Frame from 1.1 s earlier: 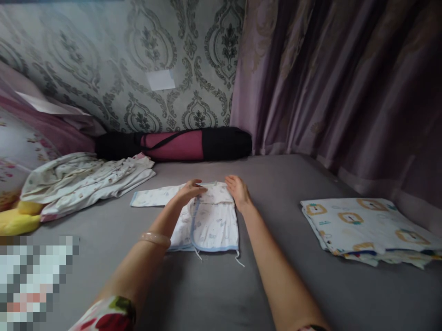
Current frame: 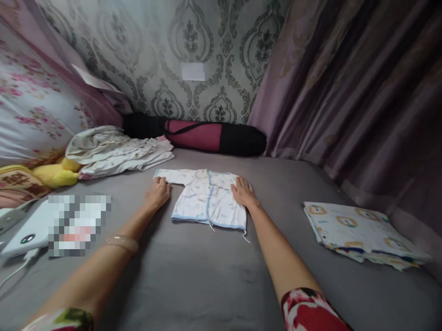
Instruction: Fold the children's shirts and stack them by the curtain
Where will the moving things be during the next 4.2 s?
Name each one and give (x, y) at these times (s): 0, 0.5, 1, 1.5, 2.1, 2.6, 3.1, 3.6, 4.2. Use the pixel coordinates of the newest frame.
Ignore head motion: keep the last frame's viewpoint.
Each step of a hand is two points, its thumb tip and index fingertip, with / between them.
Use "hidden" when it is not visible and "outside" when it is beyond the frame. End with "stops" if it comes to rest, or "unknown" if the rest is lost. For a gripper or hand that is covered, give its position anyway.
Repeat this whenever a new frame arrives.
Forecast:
left hand: (172, 185)/(169, 182) (160, 186)/(156, 186) (159, 186)/(156, 185) (160, 186)/(156, 184) (159, 186)/(156, 185) (158, 175)/(155, 179) (160, 173)/(158, 172) (174, 157)/(172, 159) (207, 164)/(208, 162)
right hand: (233, 185)/(237, 178) (227, 182)/(234, 176) (216, 179)/(222, 174) (210, 179)/(216, 172) (202, 179)/(209, 173) (187, 180)/(192, 172) (187, 180)/(192, 172) (199, 170)/(198, 166) (229, 172)/(219, 174)

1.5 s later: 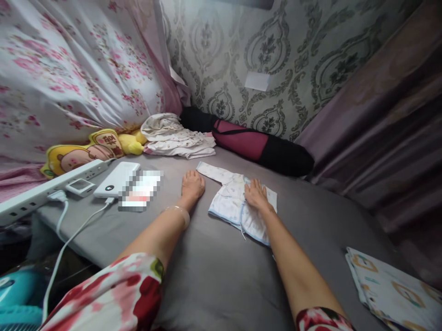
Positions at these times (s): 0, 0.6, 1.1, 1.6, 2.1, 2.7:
left hand: (202, 178)/(198, 176) (202, 178)/(198, 176) (203, 168)/(198, 171) (203, 166)/(200, 164) (222, 157)/(220, 158) (250, 172)/(250, 171)
right hand: (247, 186)/(252, 181) (240, 184)/(246, 180) (225, 180)/(230, 174) (225, 181)/(230, 174) (239, 175)/(238, 171) (269, 186)/(258, 185)

